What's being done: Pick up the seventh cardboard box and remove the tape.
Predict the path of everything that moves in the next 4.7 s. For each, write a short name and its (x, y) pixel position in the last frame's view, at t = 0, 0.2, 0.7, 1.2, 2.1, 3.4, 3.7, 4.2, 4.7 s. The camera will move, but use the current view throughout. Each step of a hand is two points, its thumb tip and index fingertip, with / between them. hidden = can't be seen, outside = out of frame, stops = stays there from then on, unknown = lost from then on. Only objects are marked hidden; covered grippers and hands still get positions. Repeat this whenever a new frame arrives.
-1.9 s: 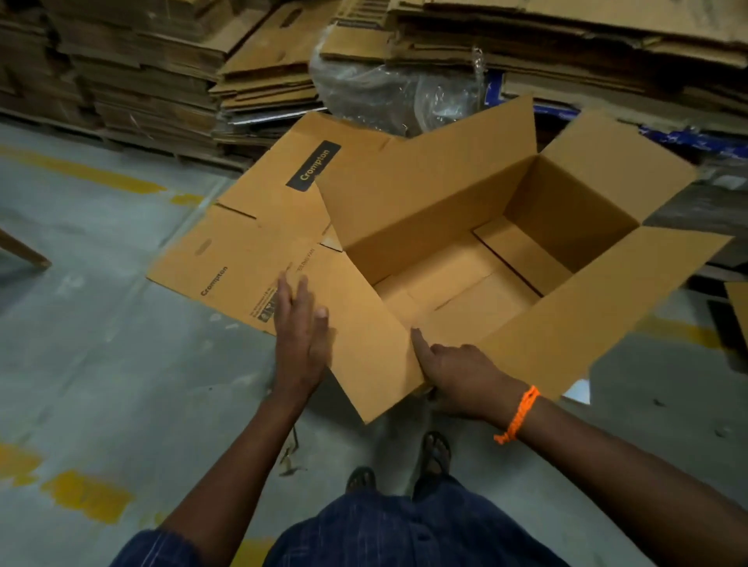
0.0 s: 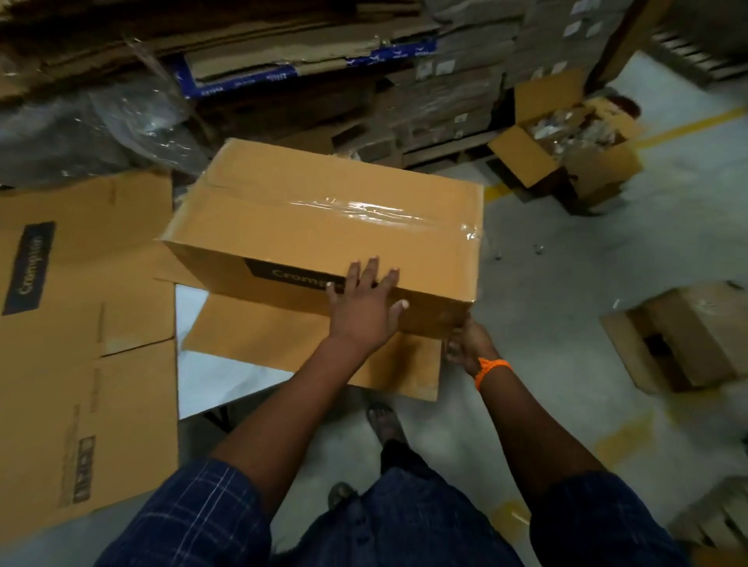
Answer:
brown Crompton cardboard box: (321, 251) (318, 248) (332, 241) (341, 236) (362, 228) (365, 229) (367, 225) (361, 235) (354, 237)
clear packing tape: (356, 210) (356, 210) (383, 211) (443, 207) (457, 213) (470, 224) (472, 222) (461, 224) (457, 214)
left hand: (402, 300)/(394, 267) (406, 290)/(394, 267) (437, 277)/(420, 248) (443, 267)/(433, 231) (469, 213)/(457, 227) (474, 202)/(459, 229) (469, 215)/(463, 237) (465, 216)/(464, 232) (460, 206)/(466, 221)
right hand: (459, 307)/(439, 326) (488, 288)/(464, 304) (454, 320)/(466, 332) (539, 251)/(550, 255) (483, 231)/(488, 206) (476, 226)/(479, 215) (485, 224)/(480, 215) (464, 236)/(474, 204) (472, 243)/(489, 225)

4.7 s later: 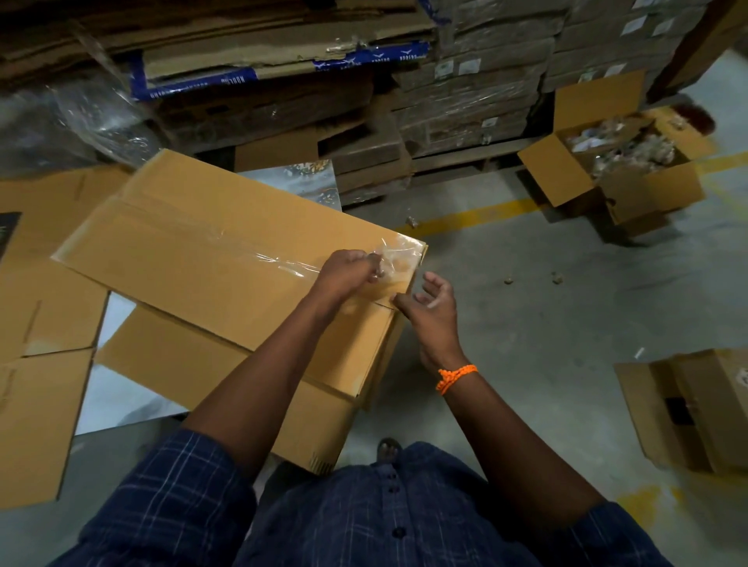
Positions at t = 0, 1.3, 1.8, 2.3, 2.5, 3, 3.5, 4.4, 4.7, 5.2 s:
brown Crompton cardboard box: (240, 281) (242, 286) (233, 306) (228, 291) (217, 293) (164, 296) (205, 291) (194, 295) (176, 295) (200, 301)
clear packing tape: (386, 260) (331, 225) (235, 177) (40, 171) (40, 215) (13, 174) (47, 184) (74, 186) (20, 207) (23, 212)
left hand: (379, 255)/(382, 273) (312, 221)/(342, 244) (207, 173)/(239, 199) (30, 171)/(7, 133) outside (82, 224)/(71, 208) (67, 195)/(68, 195) (45, 258)/(66, 260) (31, 290)/(47, 284) (37, 305)/(42, 307)
right hand: (391, 298)/(423, 276) (375, 197)/(386, 210) (291, 253)/(277, 195) (228, 287)/(235, 245) (195, 263)/(209, 229) (7, 142)/(16, 148) (129, 256)/(144, 203) (56, 269)/(95, 226) (51, 265)/(31, 246) (52, 284)/(54, 281)

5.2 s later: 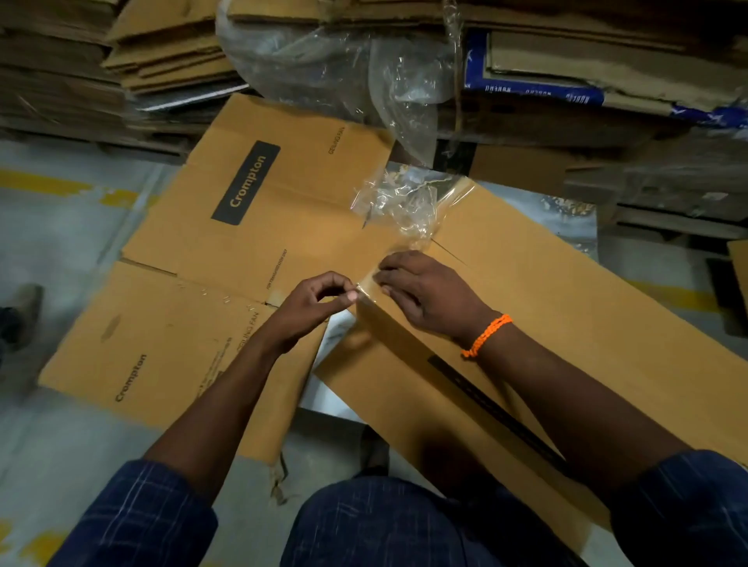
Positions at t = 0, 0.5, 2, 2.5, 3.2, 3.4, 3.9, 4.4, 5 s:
brown Crompton cardboard box: (514, 362) (518, 360) (496, 349) (495, 349) (531, 366) (531, 366) (531, 366) (531, 366) (556, 377)
clear packing tape: (400, 207) (396, 206) (432, 139) (512, 148) (530, 208) (572, 233) outside (692, 312) outside
left hand: (354, 296)/(354, 297) (363, 272)/(366, 276) (431, 87)/(430, 95) (443, 190)/(436, 173) (553, 188)/(530, 179) (585, 206)/(554, 225) (712, 321)/(704, 326) (671, 281)/(663, 296) outside
right hand: (387, 286)/(380, 278) (387, 284)/(379, 269) (455, 188)/(463, 174) (506, 180)/(497, 175) (526, 258)/(519, 212) (566, 253)/(636, 199) outside/(718, 323) (721, 317)/(705, 280) outside

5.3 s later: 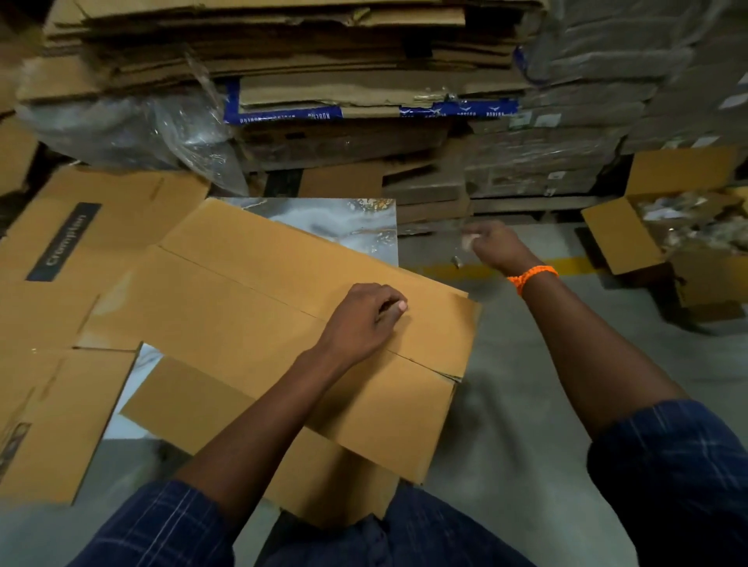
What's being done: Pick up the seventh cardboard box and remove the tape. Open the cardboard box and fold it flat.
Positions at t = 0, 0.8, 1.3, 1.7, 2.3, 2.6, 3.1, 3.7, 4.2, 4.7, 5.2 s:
brown Crompton cardboard box: (292, 345) (294, 344) (293, 335) (313, 332) (310, 331) (330, 332) (336, 330) (285, 336) (308, 353) (315, 352) (330, 308)
left hand: (401, 301)/(405, 304) (394, 330)/(378, 342) (354, 303)/(340, 348) (325, 340)/(301, 366) (386, 393)/(382, 346) (397, 372)/(399, 323) (362, 371)/(399, 327) (196, 414)/(188, 349) (242, 419)/(200, 352) (231, 373)/(207, 323) (234, 282)/(217, 224)
right hand: (467, 238)/(463, 246) (411, 345)/(401, 301) (427, 340)/(428, 301) (499, 269)/(501, 283) (424, 377)/(471, 341) (453, 365)/(494, 353) (410, 431)/(453, 376) (384, 414)/(391, 397) (400, 530)/(424, 492) (259, 380)/(277, 347) (270, 228)/(263, 171)

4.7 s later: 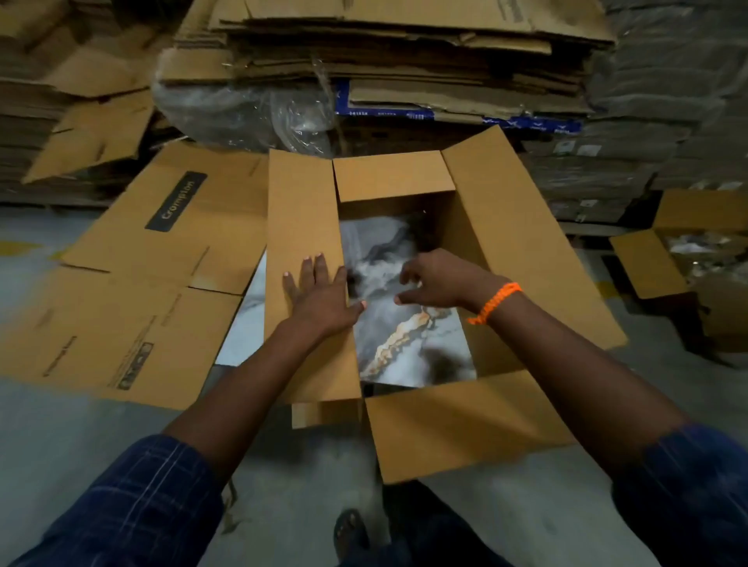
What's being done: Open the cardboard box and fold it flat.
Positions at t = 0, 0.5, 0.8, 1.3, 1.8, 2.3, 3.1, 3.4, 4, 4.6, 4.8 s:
brown Crompton cardboard box: (415, 304) (416, 266) (412, 260) (413, 266) (409, 292) (420, 271) (442, 333) (406, 370) (230, 453) (9, 274) outside
left hand: (365, 302)/(342, 263) (353, 238)/(343, 190) (356, 246)/(342, 196) (355, 247)/(343, 206) (311, 277)/(282, 270) (378, 230)/(366, 243) (412, 291)/(405, 293) (374, 325)/(369, 330) (176, 427)/(185, 407) outside outside
right hand: (401, 302)/(409, 283) (377, 201)/(381, 153) (367, 191)/(371, 148) (427, 227)/(446, 177) (535, 295)/(550, 288) (516, 176)/(528, 204) (544, 221)/(525, 245) (383, 369)/(406, 307) (378, 456)/(401, 451) (247, 361)/(260, 394) (179, 348)/(192, 391)

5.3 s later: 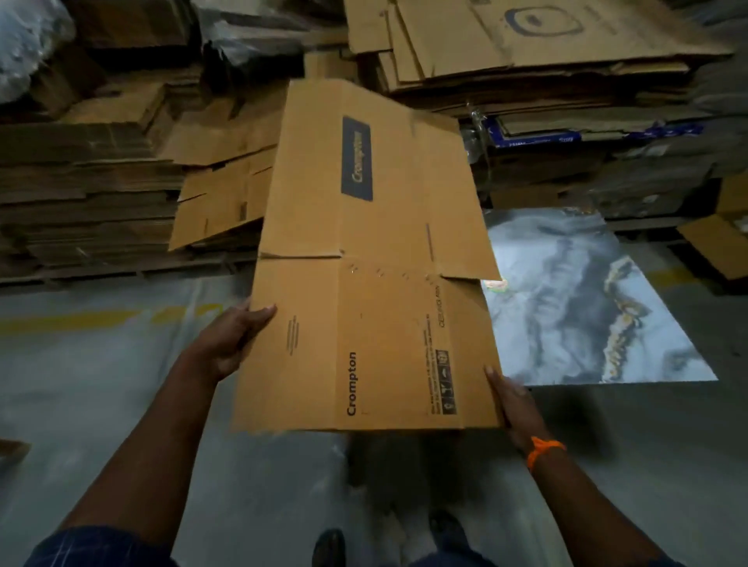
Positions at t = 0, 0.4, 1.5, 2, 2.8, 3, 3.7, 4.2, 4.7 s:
brown Crompton cardboard box: (374, 263) (363, 321) (329, 330) (183, 318) (132, 200) (162, 168) (174, 63) (212, 104) (227, 154)
left hand: (276, 311)/(285, 303) (272, 362)/(272, 358) (250, 371)/(244, 373) (72, 392)/(73, 398) (51, 230)/(52, 247) (93, 193)/(94, 208) (122, 90)/(127, 104) (162, 134)/(166, 153) (176, 190)/(175, 199)
right hand: (483, 370)/(475, 378) (461, 418)/(464, 421) (423, 400)/(433, 400) (307, 372)/(322, 373) (216, 233)/(228, 245) (236, 200)/(238, 208) (229, 74)/(234, 88) (256, 132)/(257, 140) (263, 181)/(273, 184)

